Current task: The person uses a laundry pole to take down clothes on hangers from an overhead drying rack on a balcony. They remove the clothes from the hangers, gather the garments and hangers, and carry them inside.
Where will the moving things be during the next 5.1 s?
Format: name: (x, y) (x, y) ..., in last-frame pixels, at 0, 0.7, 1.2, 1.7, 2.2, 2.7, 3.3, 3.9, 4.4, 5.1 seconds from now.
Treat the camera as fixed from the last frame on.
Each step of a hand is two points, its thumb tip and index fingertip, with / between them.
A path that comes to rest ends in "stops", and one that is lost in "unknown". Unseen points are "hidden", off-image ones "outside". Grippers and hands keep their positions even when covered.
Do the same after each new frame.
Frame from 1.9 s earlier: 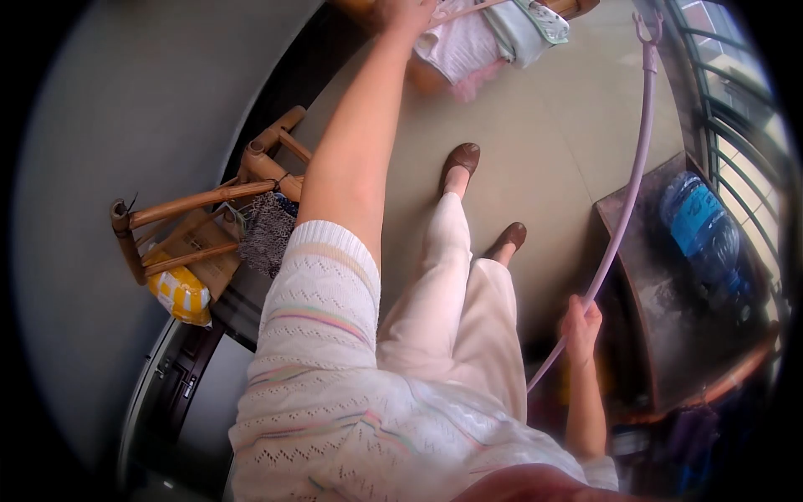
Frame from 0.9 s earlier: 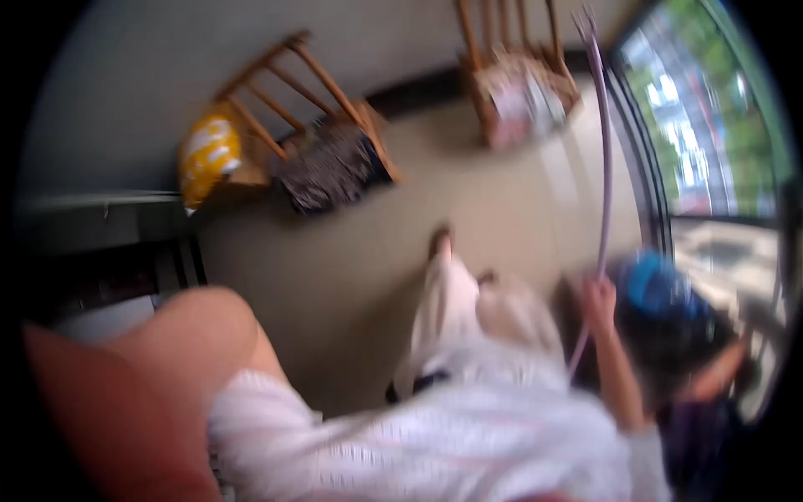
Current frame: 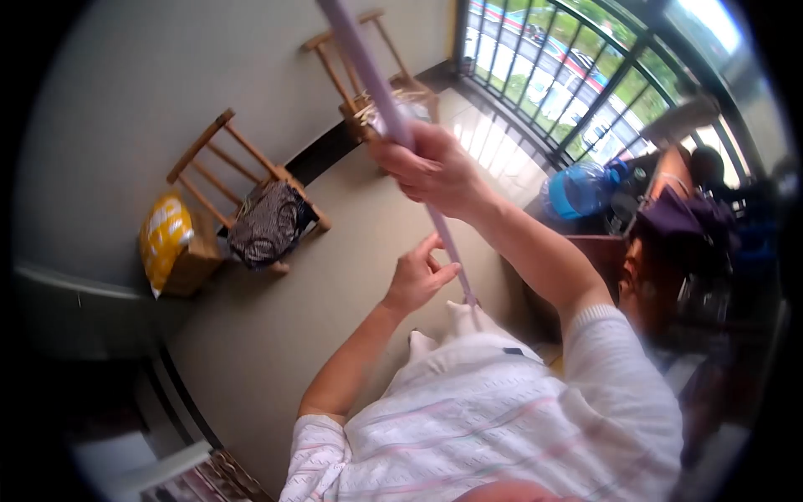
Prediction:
purple laundry pole: (391, 119) (562, 32) hidden hidden hidden hidden hidden hidden hidden outside
left hand: (450, 260)/(447, 243) (694, 153)/(694, 144) (771, 145)/(763, 124) unknown
right hand: (381, 148)/(382, 162) (564, 311)/(562, 313) (608, 330)/(601, 327) unknown

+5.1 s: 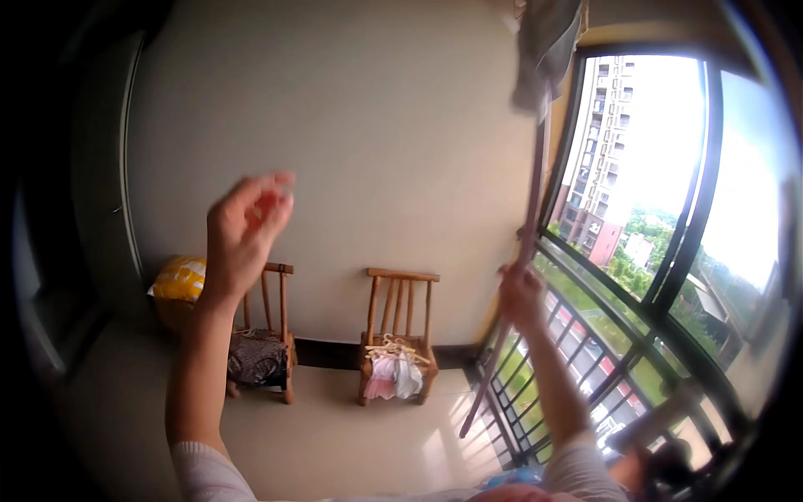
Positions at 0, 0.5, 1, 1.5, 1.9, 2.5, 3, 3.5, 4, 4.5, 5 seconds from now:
purple laundry pole: (529, 232) (352, 265) (401, 290) (578, 132) (609, 118) (608, 114) (572, 92) (575, 91) (573, 71) (496, 108) (347, 223)
white bib on pink hanger: (546, 50) (272, 206) (223, 197) (251, 320) (289, 358) (350, 345) (328, 374) (318, 328) (332, 284) (314, 292) (228, 272)
cream printed baby romper on hanger: (573, 9) (573, 9) (573, 9) (573, 9) (573, 9) (573, 9) (573, 9) (573, 9) (566, 7) (466, 57) (317, 258)
left hand: (286, 197)/(289, 175) (278, 137)/(276, 122) (213, 175)/(217, 166) (238, 313)/(244, 298) (275, 355)/(273, 348) (334, 343)/(332, 336) (312, 367)/(310, 361) (300, 335)/(295, 322) (311, 297)/(304, 277) (288, 294)/(289, 272) (203, 242)/(210, 250)
right hand: (512, 268)/(503, 270) (379, 369)/(381, 372) (407, 374)/(407, 369) (499, 257)/(503, 254) (555, 204)/(555, 205) (604, 155)/(602, 168) (568, 109)/(566, 122) (569, 105)/(571, 122) (565, 79)/(567, 93) (482, 112)/(480, 115) (331, 246)/(331, 224)

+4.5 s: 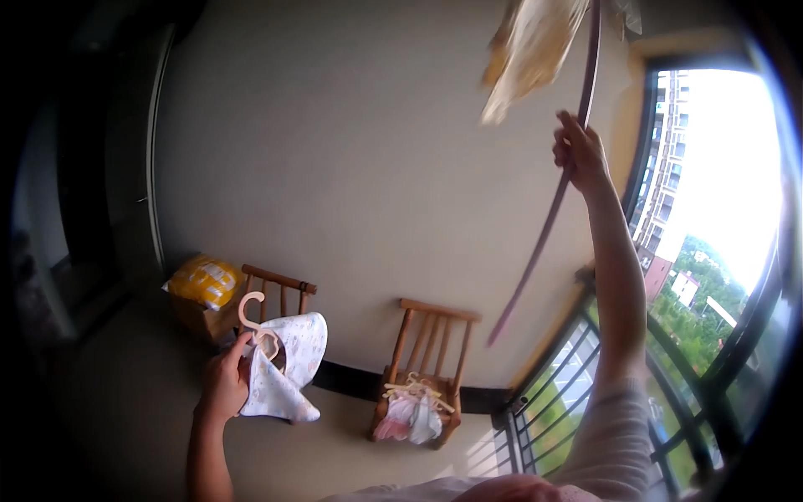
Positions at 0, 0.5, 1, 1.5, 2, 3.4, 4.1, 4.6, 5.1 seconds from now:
purple laundry pole: (583, 113) (347, 270) (271, 340) (288, 358) (406, 325) (658, 123) (649, 94) (646, 91) (637, 68)
white bib on pink hanger: (284, 364) (166, 326) (132, 332) (206, 294) (202, 289) (346, 370) (346, 371) (352, 368) (356, 372)
cream printed baby romper on hanger: (533, 48) (307, 307) (198, 310) (212, 359) (213, 348) (363, 408) (369, 406) (371, 395) (381, 394)
left hand: (249, 360)/(251, 333) (132, 288)/(151, 293) (135, 239)/(159, 263) (198, 308)/(206, 288) (190, 311)/(196, 281) (340, 383)/(339, 367) (343, 386)/(344, 371) (346, 381)/(346, 367) (354, 384)/(352, 370)
right hand: (563, 116)/(558, 121) (318, 302)/(327, 266) (248, 349)/(247, 356) (279, 372)/(283, 375) (386, 327)/(388, 330) (651, 153)/(643, 159) (651, 110)/(637, 112) (644, 108)/(635, 117) (639, 79)/(626, 85)

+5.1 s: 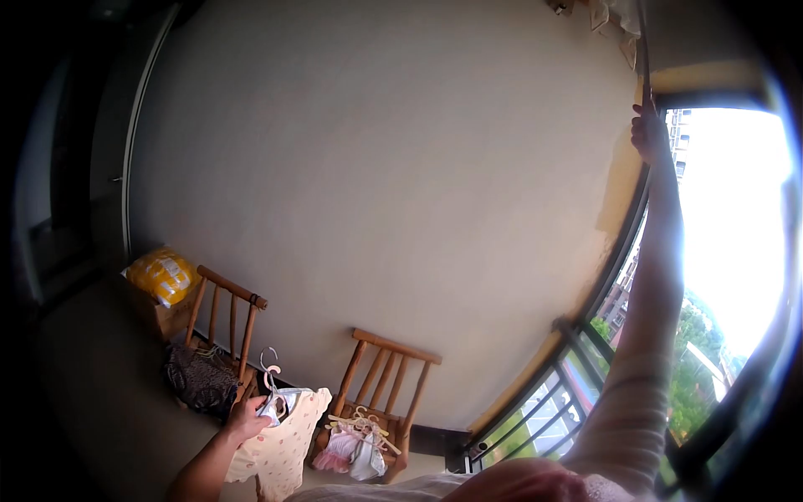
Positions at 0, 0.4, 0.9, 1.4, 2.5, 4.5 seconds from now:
purple laundry pole: (646, 88) (553, 216) (405, 325) (322, 415) (234, 461) hidden
white bib on pink hanger: (277, 407) (261, 409) (178, 396) (117, 296) hidden hidden
cream printed baby romper on hanger: (281, 446) (269, 450) (187, 437) (128, 353) (153, 484) hidden
white and blue T-shirt on green hanger: (627, 15) (584, 59) (392, 243) (244, 339) (137, 431) hidden
left hand: (272, 419)/(273, 404) (256, 422)/(258, 406) (172, 411)/(173, 391) (110, 309)/(111, 285) (122, 427)/(113, 411) unknown
right hand: (647, 100)/(632, 108) (547, 253)/(535, 257) (406, 334)/(412, 347) (322, 438)/(331, 445) (265, 480)/(277, 482) unknown

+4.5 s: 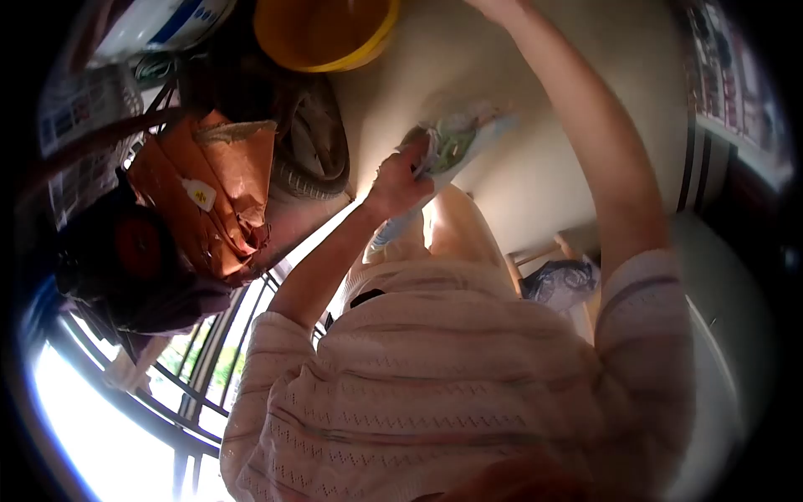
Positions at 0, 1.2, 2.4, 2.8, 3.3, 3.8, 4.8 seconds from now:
white bib on pink hanger: hidden (545, 344) hidden (480, 338) (481, 341) (467, 376) hidden
cream printed baby romper on hanger: hidden (553, 348) (483, 350) (473, 341) (475, 343) (478, 366) hidden
white and blue T-shirt on green hanger: (445, 157) (535, 356) (468, 353) (466, 345) (468, 347) (455, 391) (507, 390)
bunch of pink and white baby clothes on hangers: (424, 340) (424, 340) (424, 340) (414, 334) (419, 340) (460, 355) (512, 365)
left hand: (427, 182)/(426, 140) (512, 359)/(530, 350) (466, 352)/(476, 349) (470, 351)/(475, 348) (470, 354)/(477, 349) (468, 377)/(466, 379) (519, 380)/(511, 381)
right hand: outside (528, 353)/(528, 348) (452, 369)/(458, 367) (412, 350)/(418, 357) (418, 359)/(418, 358) (451, 379)/(454, 377) (512, 400)/(519, 397)

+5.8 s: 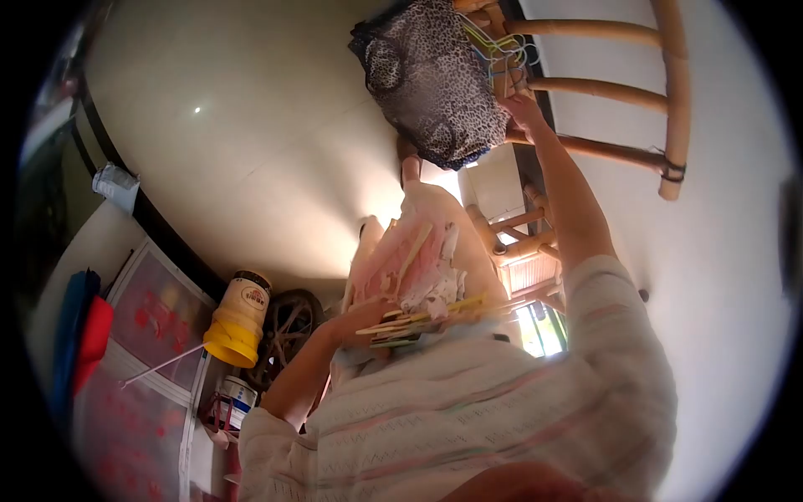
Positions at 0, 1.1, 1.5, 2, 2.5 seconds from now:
white and blue T-shirt on green hanger: (433, 336) (94, 88) hidden hidden hidden
dark leopard-print clothes on hangers: (433, 85) outside hidden hidden hidden
left hand: (386, 354)/(402, 324) (73, 143)/(99, 92) unknown
right hand: (496, 102)/(500, 99) outside unknown

